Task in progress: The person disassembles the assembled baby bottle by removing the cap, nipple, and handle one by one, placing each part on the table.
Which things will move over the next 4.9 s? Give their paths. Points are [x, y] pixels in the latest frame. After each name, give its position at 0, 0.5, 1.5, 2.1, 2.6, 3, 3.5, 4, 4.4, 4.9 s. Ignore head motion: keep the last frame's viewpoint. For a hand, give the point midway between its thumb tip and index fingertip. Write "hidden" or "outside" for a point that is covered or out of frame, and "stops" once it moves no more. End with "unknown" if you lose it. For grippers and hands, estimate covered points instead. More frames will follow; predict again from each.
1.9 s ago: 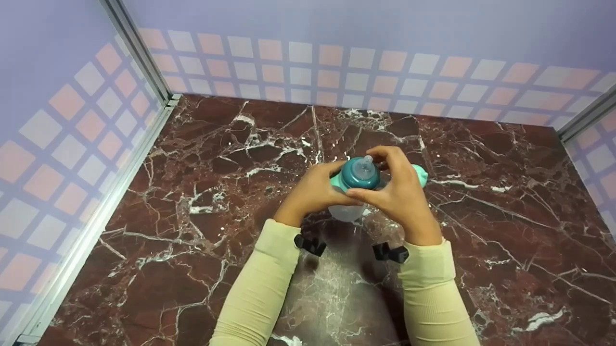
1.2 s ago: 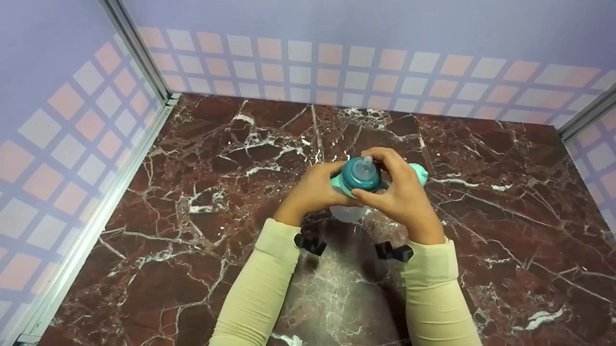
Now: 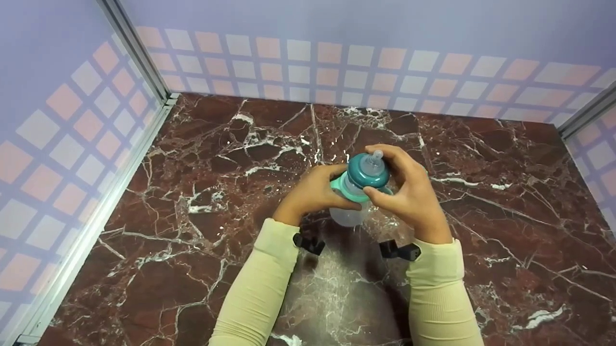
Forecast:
teal collar with clear nipple: [369, 170] [379, 165] [394, 159] [390, 162] [388, 165] [386, 169] [385, 172] [384, 176] stops
left hand: [359, 188] [358, 184] [348, 180] stops
right hand: [362, 167] [374, 163] [389, 157] [385, 159] [381, 162] [381, 165] [379, 168] [378, 172] stops

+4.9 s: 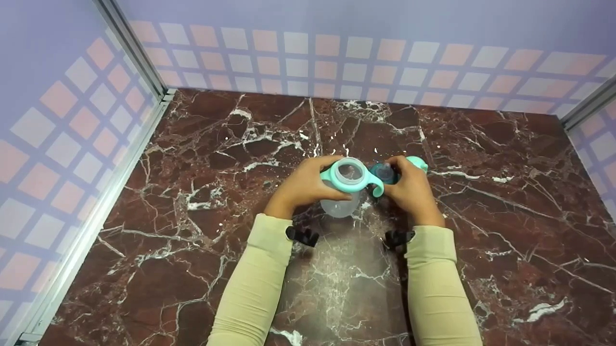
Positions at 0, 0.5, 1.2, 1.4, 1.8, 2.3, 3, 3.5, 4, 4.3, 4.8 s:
right hand: [377, 172] [379, 173] [384, 171] [385, 171] [386, 171] [386, 170] [386, 163] [387, 159] stops

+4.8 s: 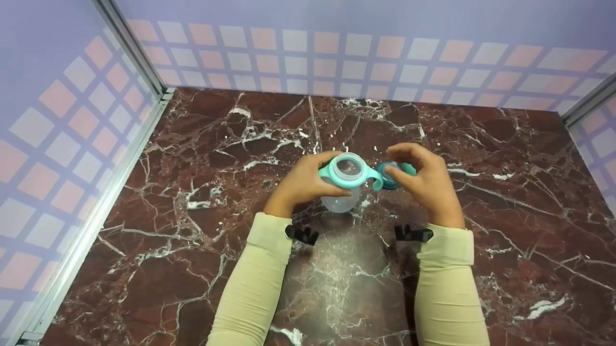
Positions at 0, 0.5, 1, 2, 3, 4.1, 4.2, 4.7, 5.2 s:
right hand: [383, 156] [379, 162] [375, 167] [366, 172] [368, 173] [369, 174] [370, 174] [372, 173] [376, 171]

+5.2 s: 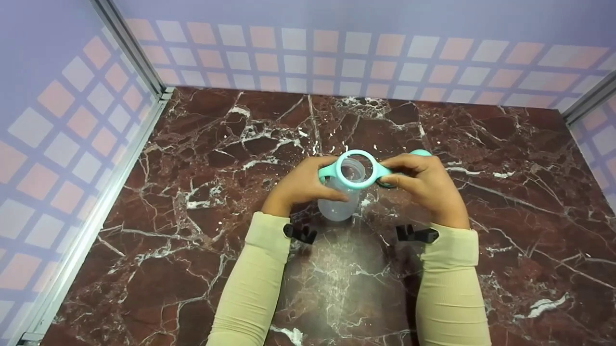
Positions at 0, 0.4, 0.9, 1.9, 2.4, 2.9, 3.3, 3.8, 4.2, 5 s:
mint green handle ring: [356, 169] [361, 167] [373, 159] [394, 154] [401, 155] [411, 154] [415, 150] [415, 154] stops
right hand: [376, 170] [381, 169] [392, 164] [412, 162] [420, 164] [428, 165] stops

